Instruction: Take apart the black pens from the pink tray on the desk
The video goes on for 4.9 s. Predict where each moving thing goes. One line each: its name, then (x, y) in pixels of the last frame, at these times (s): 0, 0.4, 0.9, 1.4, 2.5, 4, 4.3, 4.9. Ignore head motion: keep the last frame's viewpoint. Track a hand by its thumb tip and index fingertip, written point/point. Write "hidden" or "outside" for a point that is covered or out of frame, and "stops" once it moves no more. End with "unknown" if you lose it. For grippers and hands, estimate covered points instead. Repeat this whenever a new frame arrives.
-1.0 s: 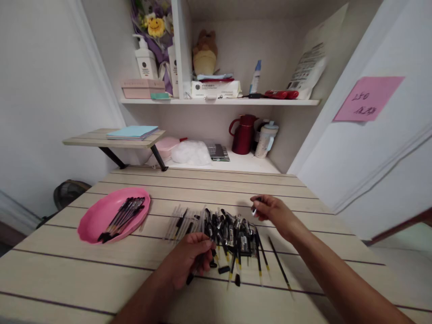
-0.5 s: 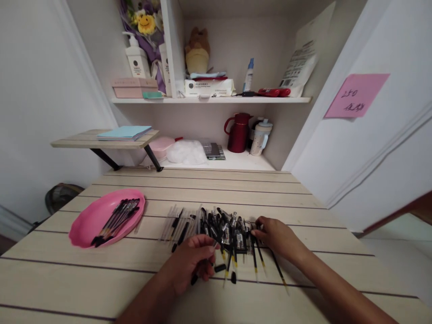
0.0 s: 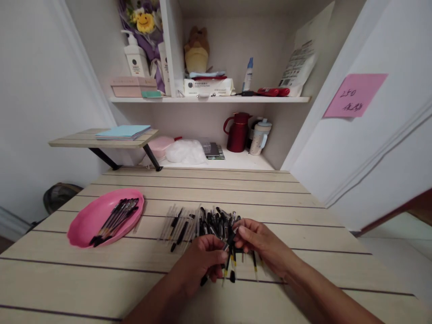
black pen with clear barrel: (215, 263) (215, 262) (216, 262) (216, 256) (213, 256) (216, 260) (220, 261) (212, 248)
left hand: (228, 255)/(223, 251) (224, 247)/(226, 256) (228, 244)/(226, 252) (221, 235)/(230, 252) (217, 234)/(223, 251) (225, 244)/(224, 250) (232, 247)/(227, 253) (217, 235)/(217, 242)
right hand: (238, 227)/(237, 234) (235, 229)/(233, 230) (231, 226)/(230, 232) (234, 220)/(228, 221) (250, 223)/(251, 228) (247, 219)/(254, 227) (233, 237)/(234, 237) (251, 226)/(249, 223)

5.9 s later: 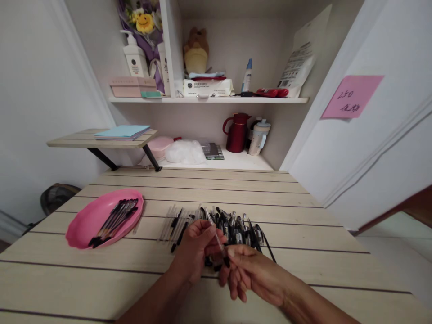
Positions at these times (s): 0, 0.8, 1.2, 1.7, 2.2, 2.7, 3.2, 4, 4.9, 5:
black pen with clear barrel: (218, 239) (206, 235) (198, 234) hidden hidden hidden hidden hidden hidden hidden
black pen with clear barrel: hidden hidden hidden hidden hidden hidden hidden (176, 225) (194, 253) (195, 250)
black pen with clear barrel: hidden hidden hidden hidden hidden hidden hidden (164, 234) (187, 254) (187, 252)
clear pen cap with black clip: hidden hidden hidden hidden hidden hidden hidden (185, 206) (231, 219) (234, 216)
clear pen cap with black clip: hidden hidden hidden hidden hidden hidden hidden (165, 209) (189, 225) (189, 225)
left hand: (216, 227)/(213, 230) (209, 222)/(201, 228) (198, 241)/(194, 231) (197, 237)/(192, 227) (174, 224)/(170, 221) (167, 226)/(166, 220) (115, 206)/(113, 207) (177, 229)/(171, 229) (199, 241)/(199, 247) (201, 241)/(201, 247)
right hand: (227, 255)/(223, 266) (228, 270)/(235, 268) (254, 238)/(254, 239) (256, 239)/(253, 239) (258, 237)/(256, 240) (262, 231)/(262, 234) (262, 235)/(260, 234) (219, 214)/(215, 221) (231, 219)/(233, 222) (235, 212)/(236, 220)

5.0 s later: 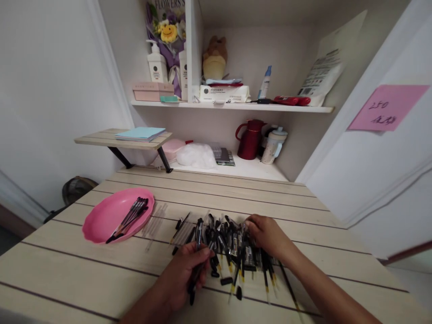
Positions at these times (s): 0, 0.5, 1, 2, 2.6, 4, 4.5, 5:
black pen with clear barrel: (204, 258) (218, 262) (219, 263) (218, 273) (221, 272) (211, 263) (205, 253) (202, 266)
black pen with clear barrel: (196, 259) (208, 257) (210, 260) (211, 264) (214, 265) (204, 256) (198, 231) (198, 248)
clear pen cap with black clip: (199, 230) (211, 228) (214, 232) (219, 239) (221, 244) (214, 234) (208, 221) (209, 225)
black ink refill: hidden hidden hidden (243, 233) (264, 262) hidden hidden hidden
left hand: (211, 249)/(210, 255) (226, 256)/(217, 258) (223, 248)/(225, 258) (226, 254)/(231, 264) (230, 256)/(231, 267) (223, 245)/(219, 256) (208, 230)/(202, 240) (209, 240)/(212, 239)
right hand: (246, 222)/(247, 231) (230, 231)/(233, 239) (236, 227)/(234, 234) (258, 209)/(254, 206) (262, 237)/(264, 244) (272, 246)/(269, 243) (269, 245)/(271, 252) (242, 251)/(245, 262)

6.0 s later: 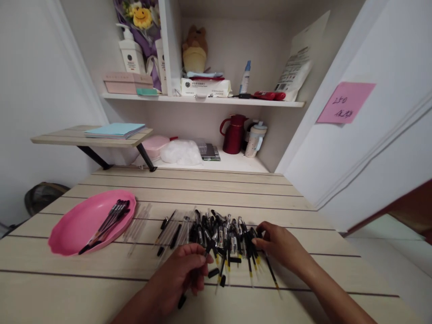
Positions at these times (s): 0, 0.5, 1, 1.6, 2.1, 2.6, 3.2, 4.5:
black pen with clear barrel: (196, 276) (205, 275) (211, 277) (213, 270) (212, 269) (213, 268) (210, 269) (219, 236)
left hand: (206, 260)/(209, 261) (221, 267)/(217, 264) (223, 260)/(223, 270) (218, 248)/(227, 268) (216, 248)/(225, 266) (217, 248)/(227, 267) (218, 250)/(225, 266) (229, 241)/(230, 242)
right hand: (256, 240)/(258, 238) (262, 228)/(263, 235) (231, 244)/(230, 247) (235, 232)/(225, 228) (228, 234)/(226, 237) (232, 225)/(228, 222) (253, 216)/(252, 217) (248, 226)/(249, 232)

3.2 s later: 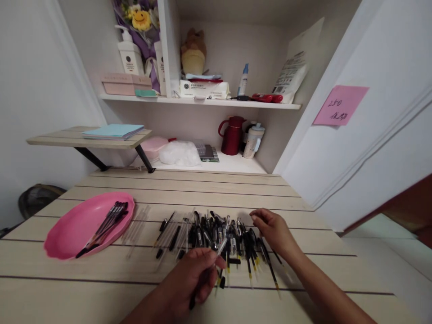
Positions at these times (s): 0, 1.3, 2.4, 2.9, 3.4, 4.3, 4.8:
black pen with clear barrel: (209, 270) (218, 237) hidden hidden hidden hidden hidden
black pen with clear barrel: hidden hidden (103, 219) (98, 214) (187, 242) (187, 270) (208, 264)
clear pen cap with black clip: hidden hidden hidden (107, 201) (199, 222) (248, 232) hidden
left hand: (217, 251)/(225, 267) (228, 242)/(230, 242) (115, 214)/(110, 211) (104, 217)/(101, 222) (191, 247)/(185, 249) (198, 257)/(200, 258) (219, 261)/(216, 258)
right hand: (252, 216)/(251, 217) (247, 226)/(248, 232) (245, 240)/(245, 244) (241, 240)/(243, 246) (194, 222)/(193, 225) (243, 239)/(247, 234) (233, 230)/(233, 238)

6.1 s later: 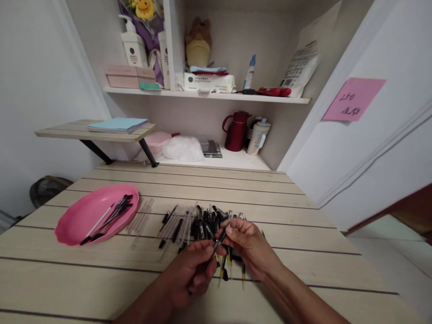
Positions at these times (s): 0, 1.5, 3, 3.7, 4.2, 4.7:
black pen with clear barrel: (210, 257) (214, 265) (198, 255) (205, 237) (192, 231) (187, 234)
small black pen end plug: hidden (199, 294) (190, 284) (214, 261) (214, 266) (212, 267)
left hand: (215, 246)/(223, 255) (225, 252)/(227, 263) (207, 241)/(213, 243) (207, 229)/(207, 223) (199, 225)/(193, 228) (196, 236)/(190, 233)
right hand: (228, 230)/(224, 228) (226, 243)/(233, 252) (236, 221)/(235, 220) (212, 266)/(219, 271) (213, 272)/(220, 274) (216, 258)/(212, 257)

